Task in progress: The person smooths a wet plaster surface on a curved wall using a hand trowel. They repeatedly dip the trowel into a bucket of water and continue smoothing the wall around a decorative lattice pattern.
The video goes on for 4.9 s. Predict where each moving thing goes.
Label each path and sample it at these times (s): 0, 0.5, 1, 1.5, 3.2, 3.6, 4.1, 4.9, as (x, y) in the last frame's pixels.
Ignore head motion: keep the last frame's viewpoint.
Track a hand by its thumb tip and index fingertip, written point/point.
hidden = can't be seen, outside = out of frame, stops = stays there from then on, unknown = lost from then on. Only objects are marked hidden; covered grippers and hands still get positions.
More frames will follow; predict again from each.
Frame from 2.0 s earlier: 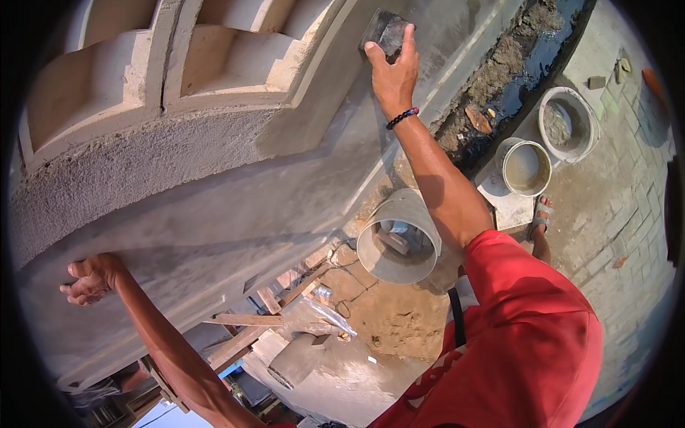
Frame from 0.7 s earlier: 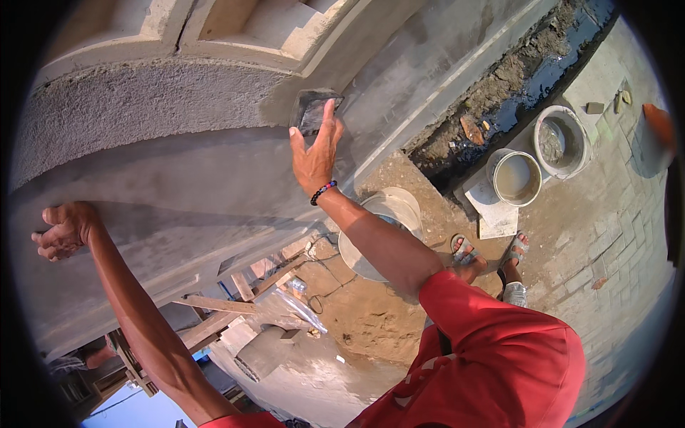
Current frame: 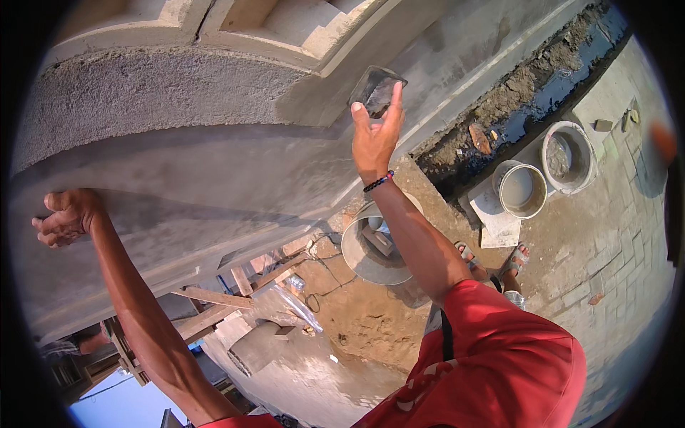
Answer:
small dark hand trowel: (377, 91) (383, 89) (335, 109) (328, 105) (415, 47) (415, 43) (373, 69) (382, 93)
left hand: (50, 195)/(38, 225) (52, 190)/(40, 219) (51, 187)/(40, 216) (48, 176)/(36, 205) (42, 194)/(34, 222) (45, 189)/(37, 218) (43, 192)/(35, 222) (47, 196)/(38, 222)
right hand: (358, 106)/(400, 84) (363, 108)/(405, 86) (326, 126)/(365, 92) (313, 130)/(350, 96) (374, 62)/(420, 54) (390, 53)/(435, 41) (344, 78)/(393, 68) (371, 97)/(398, 101)

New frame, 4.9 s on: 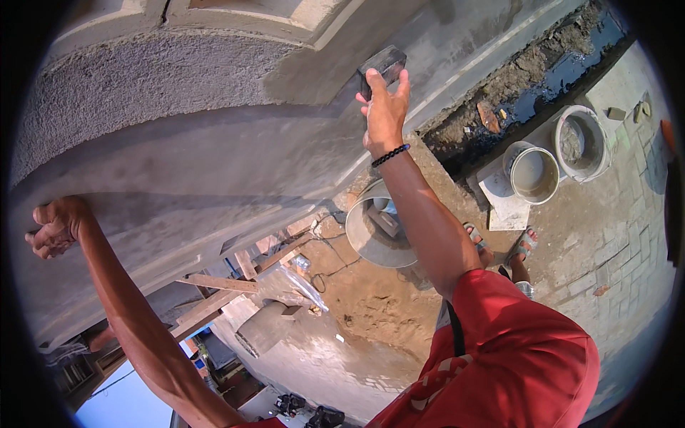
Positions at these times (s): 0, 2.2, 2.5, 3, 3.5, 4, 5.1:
small dark hand trowel: (382, 71) (516, 165) (376, 100) (285, 120) (277, 137) (292, 117) (354, 115)
right hand: (370, 75)/(399, 79) (526, 173)/(524, 160) (370, 122)/(404, 90) (281, 131)/(324, 103) (278, 145)/(319, 120) (288, 124)/(331, 107) (334, 115)/(368, 110)

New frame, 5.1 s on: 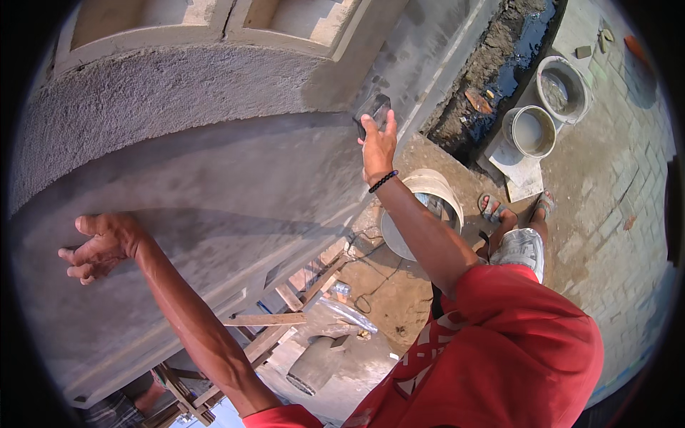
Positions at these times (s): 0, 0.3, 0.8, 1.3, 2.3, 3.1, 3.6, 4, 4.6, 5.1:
small dark hand trowel: (372, 116) (313, 124) (307, 121) (309, 135) (346, 116) (414, 6) (406, 37) (349, 89) (543, 160) (524, 131)
left hand: (80, 214)/(66, 249) (82, 209)/(68, 248) (83, 209)/(68, 246) (81, 213)/(68, 247) (86, 205)/(70, 242) (84, 206)/(67, 243) (84, 208)/(69, 243) (83, 207)/(68, 241) (84, 213)/(67, 244) (78, 228)/(63, 255)
right hand: (358, 117)/(382, 110) (318, 129)/(351, 114) (307, 130)/(344, 106) (306, 148)/(338, 114) (341, 124)/(368, 92) (400, 21)/(429, 6) (390, 49)/(419, 31) (332, 108)/(361, 76) (543, 156)/(545, 153) (518, 140)/(523, 131)

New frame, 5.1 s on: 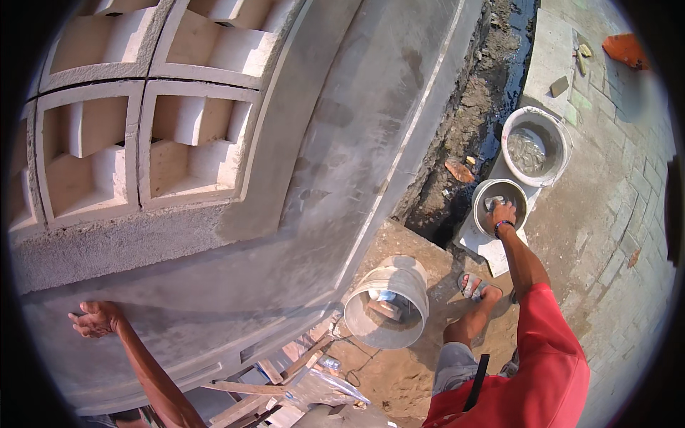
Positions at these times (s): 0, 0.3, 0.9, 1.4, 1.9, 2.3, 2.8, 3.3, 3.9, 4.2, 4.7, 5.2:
small dark hand trowel: (496, 203) (496, 208) (506, 209) (345, 147) (295, 214) (288, 171) (300, 142) (309, 109) (310, 108) (286, 233) (259, 249) (319, 80)
right hand: (489, 215)/(496, 203) (493, 219)/(498, 205) (505, 219)/(513, 201) (349, 168)/(370, 127) (290, 230)/(304, 192) (277, 195)/(296, 157) (287, 167)/(311, 128) (296, 139)/(326, 101) (297, 136)/(330, 97) (283, 251)/(295, 213) (272, 259)/(266, 225) (303, 99)/(330, 60)

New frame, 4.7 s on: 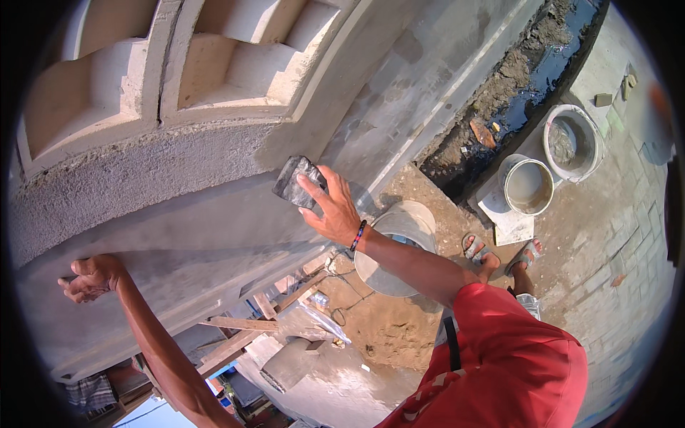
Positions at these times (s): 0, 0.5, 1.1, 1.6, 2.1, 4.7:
small dark hand trowel: (299, 182) (410, 10) outside (420, 34) (356, 145) (298, 175)
right hand: (310, 194)/(314, 155) (387, 23)/outside outside (400, 51)/(443, 22) (341, 173)/(373, 137) (298, 188)/(336, 161)

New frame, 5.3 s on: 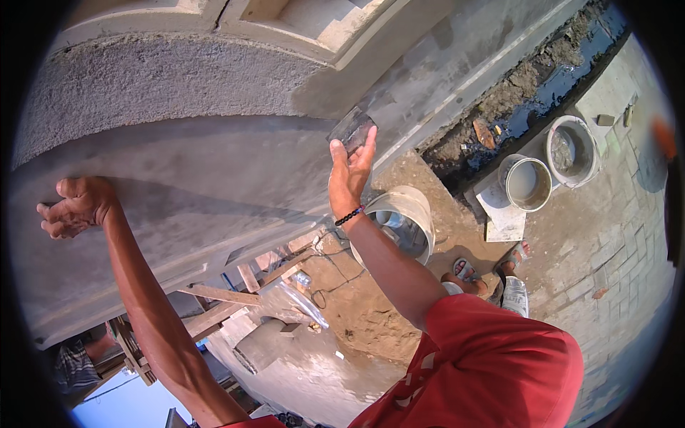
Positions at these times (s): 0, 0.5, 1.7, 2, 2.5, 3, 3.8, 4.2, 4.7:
small dark hand trowel: (351, 131) (339, 135) (426, 30) (335, 129) (460, 9) (439, 89) (408, 75) (372, 113) (398, 114)
left hand: (62, 177)/(43, 209) (64, 177)/(45, 207) (54, 187)/(36, 218) (60, 177)/(40, 208) (60, 178)/(43, 208) (62, 174)/(46, 203) (53, 181)/(37, 213) stops
right hand: (337, 143)/(373, 130) (324, 148)/(359, 132) (397, 44)/(445, 28) (328, 147)/(359, 108) (445, 1)/outside (457, 93)/(437, 92) (433, 65)/(404, 74) (393, 101)/(369, 113) (395, 120)/(409, 112)

